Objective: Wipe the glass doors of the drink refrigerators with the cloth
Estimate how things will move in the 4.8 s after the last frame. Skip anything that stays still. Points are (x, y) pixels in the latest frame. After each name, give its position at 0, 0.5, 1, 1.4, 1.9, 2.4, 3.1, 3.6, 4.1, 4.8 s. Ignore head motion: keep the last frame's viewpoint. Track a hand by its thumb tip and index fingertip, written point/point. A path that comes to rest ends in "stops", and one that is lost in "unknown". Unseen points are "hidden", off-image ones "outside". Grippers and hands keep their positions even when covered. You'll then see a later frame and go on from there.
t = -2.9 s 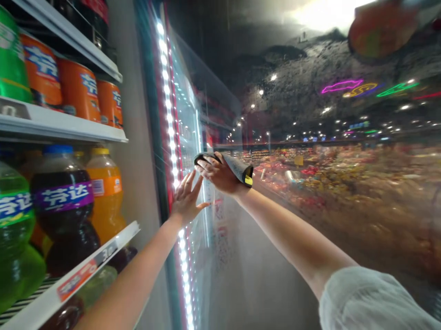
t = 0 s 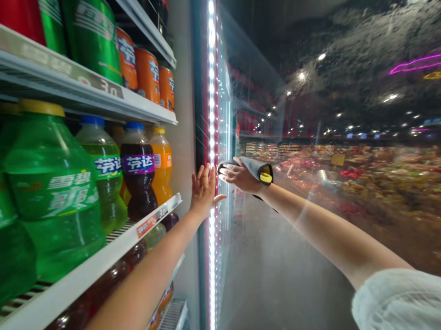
dark grey and yellow cloth: (249, 171) (267, 183) (308, 164) (322, 179) (357, 195) (397, 205) outside outside outside outside
left hand: (225, 192)/(214, 166) (230, 178)/(230, 161) (255, 176)/(254, 155) (271, 178)/(270, 154) (279, 174)/(280, 152) (282, 173)/(282, 150) (333, 197)/(355, 173) (351, 204)/(374, 181) (358, 201)/(381, 178) (350, 195)/(376, 173)
right hand: (226, 177)/(219, 177) (242, 191)/(231, 189) (276, 164)/(263, 151) (288, 175)/(274, 159) (316, 182)/(308, 162) (349, 187)/(356, 164) (410, 192)/(395, 169) outside outside outside

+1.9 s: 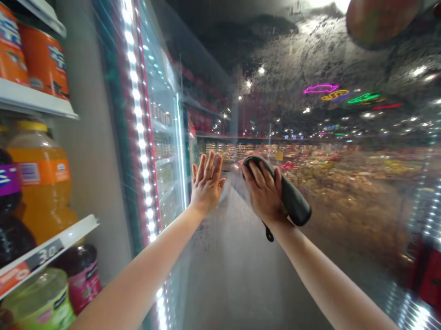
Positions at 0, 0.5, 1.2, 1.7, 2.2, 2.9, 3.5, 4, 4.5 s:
dark grey and yellow cloth: (279, 191) (303, 194) (330, 189) (350, 194) (368, 195) (370, 171) (353, 160) (352, 154) (345, 189)
left hand: (222, 179)/(220, 157) (224, 177)/(221, 155) (266, 194)/(276, 172) (280, 197)/(290, 176) (284, 194)/(294, 174) (279, 190)/(292, 170) (287, 185)/(298, 167) (291, 185)/(301, 168) (287, 187)/(296, 170)
right hand: (251, 183)/(243, 165) (275, 184)/(277, 164) (310, 182)/(302, 166) (329, 186)/(337, 167) (350, 190)/(358, 170) (355, 165)/(358, 149) (343, 161)/(343, 145) (342, 151)/(342, 138) (333, 186)/(336, 174)

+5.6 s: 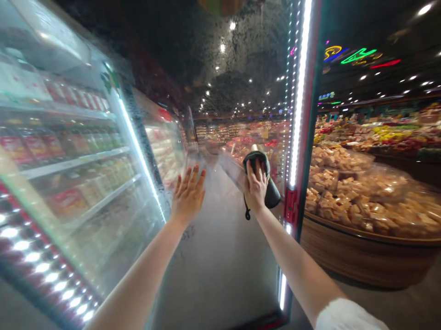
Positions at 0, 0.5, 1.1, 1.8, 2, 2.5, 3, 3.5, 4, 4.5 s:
dark grey and yellow cloth: (261, 180) (252, 186) (213, 191) (182, 214) (191, 205) (137, 214) (150, 199) (145, 202) (131, 211) (112, 233)
left hand: (202, 189)/(204, 170) (187, 209)/(194, 191) (155, 227)/(161, 205) (133, 239)/(139, 216) (123, 244)/(126, 221) (127, 237)/(106, 218) (165, 204)/(158, 185) (160, 205)/(156, 188) (147, 214)/(143, 198) (134, 229)/(121, 216)
right hand: (246, 178)/(246, 162) (243, 184)/(244, 166) (201, 191)/(198, 175) (172, 218)/(156, 209) (182, 205)/(173, 193) (128, 220)/(133, 196) (186, 202)/(185, 186) (187, 203)/(181, 185) (189, 204)/(185, 184) (139, 227)/(121, 215)

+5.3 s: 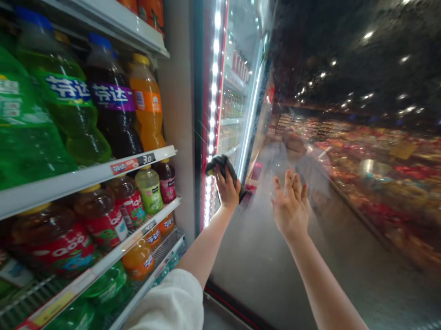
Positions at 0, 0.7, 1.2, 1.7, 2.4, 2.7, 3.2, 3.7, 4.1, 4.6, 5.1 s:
dark grey and yellow cloth: (225, 177) (220, 202) (232, 195) (251, 198) (267, 202) (294, 196) (320, 200) (332, 209) (329, 225) (349, 238) (374, 259)
left hand: (237, 179)/(227, 164) (229, 204)/(221, 191) (245, 198)/(242, 184) (264, 206)/(266, 194) (277, 210)/(282, 200) (308, 207)/(314, 192) (335, 212)/(343, 196) (343, 223)/(356, 209) (338, 237)/(357, 231) (362, 252)/(370, 238) (385, 271)/(400, 265)
right hand: (275, 195)/(271, 177) (264, 196)/(254, 179) (275, 204)/(260, 191) (302, 214)/(294, 194) (334, 230)/(324, 207) (352, 238)/(341, 214) (380, 259)/(364, 231) (394, 273)/(378, 245) (429, 294)/(403, 263) outside/(437, 281) outside

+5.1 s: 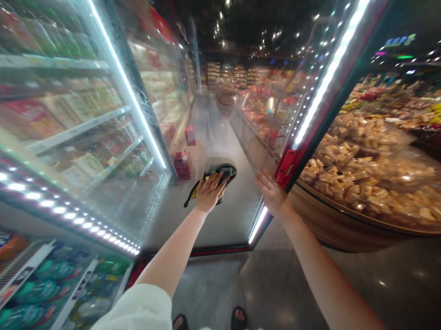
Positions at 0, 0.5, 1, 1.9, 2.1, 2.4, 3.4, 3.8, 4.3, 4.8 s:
dark grey and yellow cloth: (216, 182) (235, 183) (246, 186) (228, 182) (224, 184) (185, 192) (144, 200) (144, 196) (128, 194) (121, 186)
left hand: (223, 187)/(230, 178) (242, 189)/(250, 184) (252, 191)/(262, 187) (237, 187)/(242, 178) (227, 190)/(232, 182) (201, 192)/(193, 184) (162, 198)/(148, 192) (159, 195)/(147, 186) (144, 192)/(134, 183) (136, 188)/(130, 176)
right hand: (266, 188)/(252, 177) (273, 191)/(261, 180) (279, 193)/(267, 182) (277, 196)/(268, 182) (259, 194)/(249, 182) (247, 195)/(236, 183) (208, 205)/(189, 198) (194, 207)/(170, 202) (174, 210)/(145, 204) (155, 210)/(122, 204)

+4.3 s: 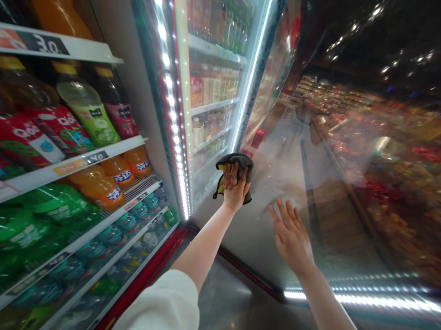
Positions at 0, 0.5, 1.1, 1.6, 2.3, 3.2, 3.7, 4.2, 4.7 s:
dark grey and yellow cloth: (234, 176) (237, 168) (196, 160) (195, 153) (193, 172) (194, 177) (204, 189) (208, 191) (221, 196)
left hand: (247, 183)/(243, 169) (247, 177)/(249, 163) (206, 160)/(198, 150) (207, 156)/(199, 143) (201, 174)/(195, 165) (202, 181)/(198, 171) (215, 190)/(212, 180) (219, 193)/(218, 183) (228, 201)/(234, 195)
right hand: (282, 225)/(271, 207) (264, 212)/(252, 194) (243, 203)/(230, 186) (232, 208)/(221, 191) (229, 211)/(216, 200) (228, 205)/(222, 197) (247, 222)/(242, 212) (253, 226)/(248, 217) (262, 233)/(256, 222)

